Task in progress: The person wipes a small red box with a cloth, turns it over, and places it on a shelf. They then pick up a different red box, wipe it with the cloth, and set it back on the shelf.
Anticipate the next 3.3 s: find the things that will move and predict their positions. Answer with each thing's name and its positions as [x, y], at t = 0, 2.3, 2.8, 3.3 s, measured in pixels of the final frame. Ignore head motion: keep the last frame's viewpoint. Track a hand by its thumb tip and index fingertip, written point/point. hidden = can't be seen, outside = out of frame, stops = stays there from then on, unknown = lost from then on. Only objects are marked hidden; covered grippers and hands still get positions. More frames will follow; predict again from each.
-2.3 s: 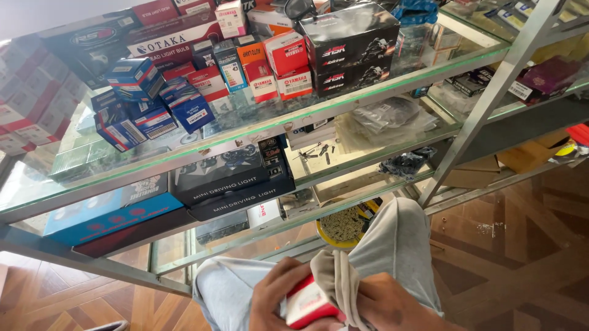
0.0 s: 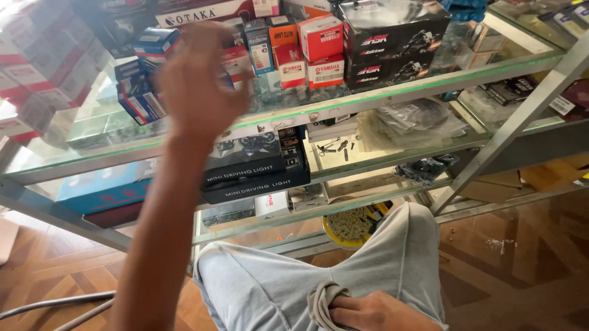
gray wiping cloth: [326, 305] hidden hidden [375, 283]
small red and white Yamaha box: [291, 69] [326, 277] [365, 295] [344, 279]
left hand: [243, 58]/[228, 37] [359, 308]/[328, 261] [390, 325]/[347, 269] [361, 309]/[323, 246]

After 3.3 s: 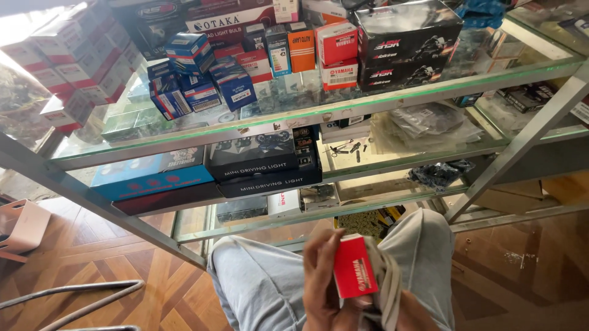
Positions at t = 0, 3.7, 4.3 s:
gray wiping cloth: [387, 285] hidden [373, 278]
small red and white Yamaha box: [354, 267] [352, 277] [339, 251]
left hand: [370, 295]/[336, 235] [363, 300]/[337, 244] [354, 281]/[327, 216]

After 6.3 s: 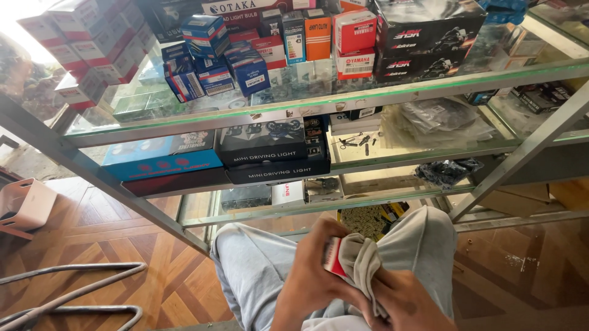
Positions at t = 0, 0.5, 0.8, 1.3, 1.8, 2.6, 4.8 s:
gray wiping cloth: [363, 264] [359, 262] [359, 261] [356, 275] [359, 263] [382, 252] [401, 249]
small red and white Yamaha box: [337, 258] [342, 273] [354, 283] [328, 255] [345, 274] [93, 78] [113, 76]
left hand: [373, 301]/[346, 236] [380, 319]/[356, 240] [382, 324]/[367, 247] [368, 301]/[341, 244] [381, 314]/[360, 232] [105, 84]/[79, 73] unknown
right hand: [359, 307]/[357, 280] [366, 305]/[355, 269] [364, 303]/[353, 267] [366, 311]/[355, 271] [366, 311]/[352, 270] [386, 277]/[377, 247] [403, 273]/[402, 239]

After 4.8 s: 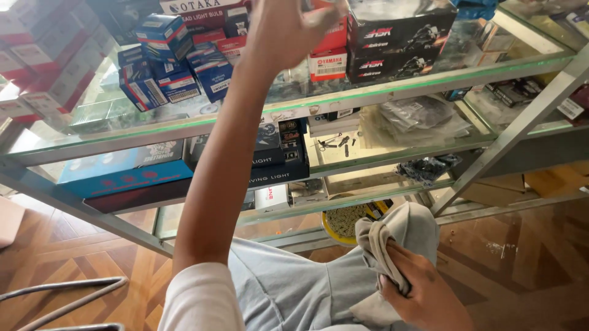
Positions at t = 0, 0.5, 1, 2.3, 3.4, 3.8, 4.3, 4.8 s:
gray wiping cloth: [379, 255] [384, 245] [389, 228] [385, 247] [382, 256] [376, 261] [383, 248] [368, 272]
small red and white Yamaha box: hidden [315, 47] [356, 223] [350, 238] [355, 248] [348, 251] [366, 263] [337, 243]
right hand: [382, 280]/[379, 245] [377, 268]/[376, 236] [373, 261]/[375, 232] [371, 284]/[373, 255] [371, 296]/[374, 258] [372, 303]/[369, 262] [375, 295]/[370, 267] [362, 303]/[355, 266]

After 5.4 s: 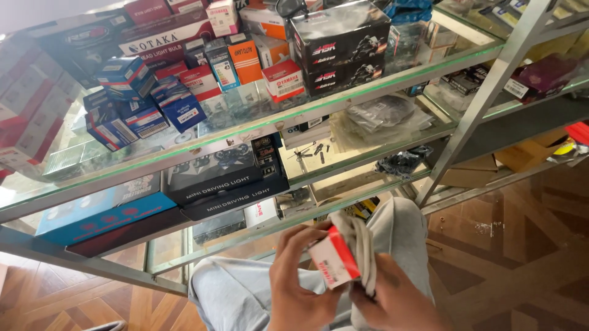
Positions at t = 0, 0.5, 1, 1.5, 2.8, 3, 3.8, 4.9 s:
gray wiping cloth: [359, 248] [352, 272] [351, 252] [348, 268] [345, 277] [364, 251] [353, 260] [367, 248]
small red and white Yamaha box: [334, 259] [312, 259] [331, 271] [310, 258] [304, 259] [332, 266] [325, 268] [344, 272]
left hand: [341, 276]/[320, 234] [341, 274]/[302, 237] [340, 280]/[315, 238] [344, 282]/[303, 234] [336, 280]/[295, 230] [342, 294]/[304, 229] [343, 284]/[318, 242] [331, 292]/[339, 247]
right hand: [357, 294]/[349, 260] [350, 310]/[340, 265] [350, 297]/[339, 254] [350, 308]/[334, 252] [345, 302]/[338, 265] [345, 298]/[340, 260] [350, 302]/[339, 267] [349, 299]/[350, 254]

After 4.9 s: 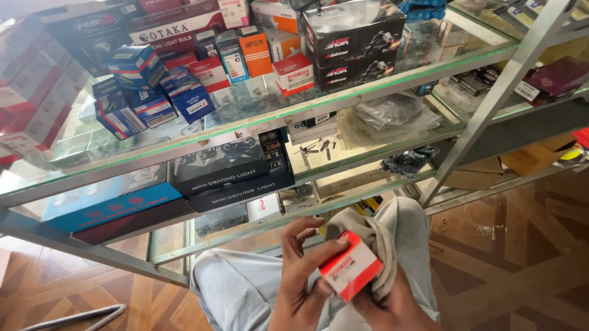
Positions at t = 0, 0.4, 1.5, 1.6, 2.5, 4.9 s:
gray wiping cloth: [372, 244] [366, 251] [360, 246] [358, 247] [380, 226] [361, 265]
small red and white Yamaha box: [351, 266] [328, 247] hidden hidden hidden hidden
small red and white Yamaha box: [294, 74] [294, 74] [294, 74] [294, 74] [341, 212] [343, 296]
left hand: [338, 285]/[345, 241] [324, 252]/[318, 227] unknown
right hand: [352, 294]/[355, 249] [349, 286]/[347, 259] [361, 272]/[357, 259] [359, 271]/[357, 258] [354, 258]/[357, 247] [354, 318]/[350, 272]

